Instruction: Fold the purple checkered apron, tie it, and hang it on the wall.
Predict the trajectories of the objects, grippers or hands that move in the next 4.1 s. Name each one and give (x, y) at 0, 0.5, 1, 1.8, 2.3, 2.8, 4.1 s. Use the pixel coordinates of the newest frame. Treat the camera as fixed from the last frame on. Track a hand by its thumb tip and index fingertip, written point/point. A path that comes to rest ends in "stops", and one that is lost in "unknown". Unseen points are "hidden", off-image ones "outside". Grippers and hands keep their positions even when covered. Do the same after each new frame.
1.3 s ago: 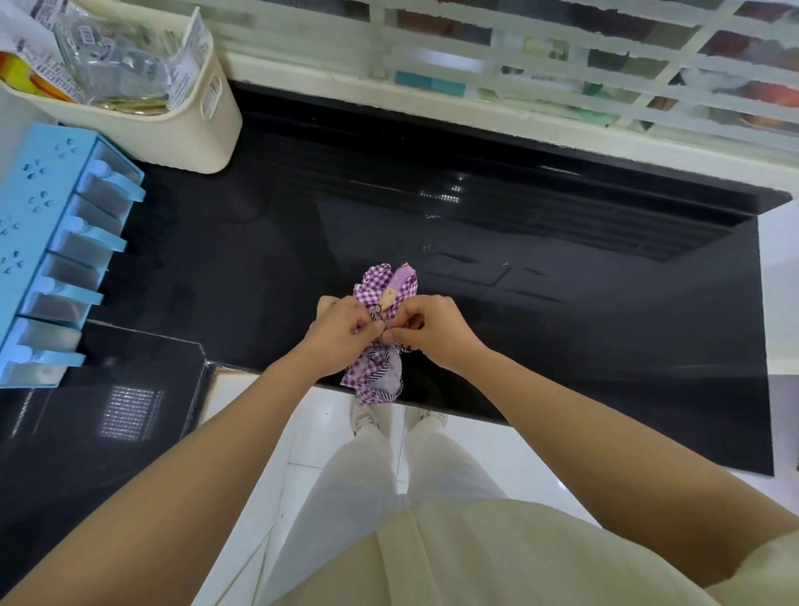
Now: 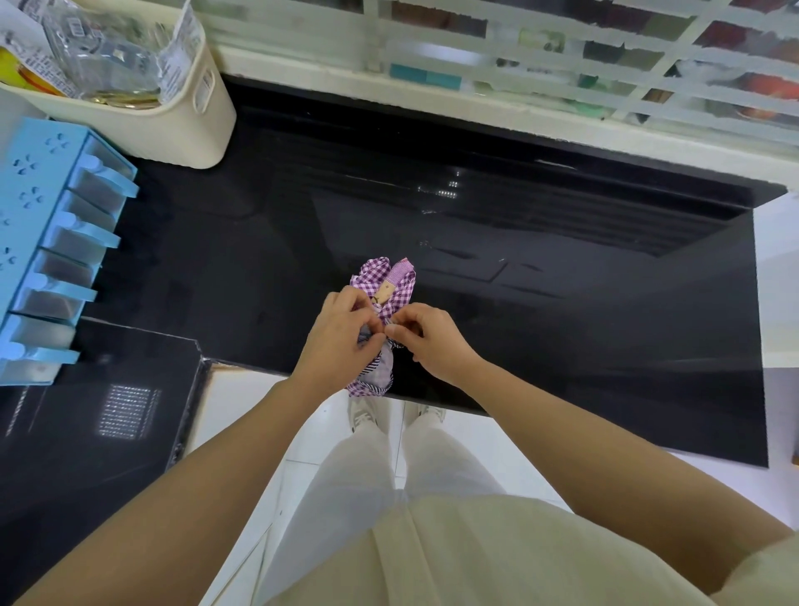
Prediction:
purple checkered apron: (381, 322) (380, 324) (380, 324) (359, 314) (304, 295) (178, 308) hidden
left hand: (384, 332)/(376, 329) (378, 331)/(374, 323) (378, 338)/(369, 333) (371, 320)/(341, 324) (287, 294)/(322, 299) (3, 329)/(93, 284) unknown
right hand: (386, 326)/(392, 334) (388, 330)/(383, 343) (381, 337)/(388, 338) (387, 316)/(372, 307) (359, 310)/(317, 245) (214, 319)/(178, 271) unknown

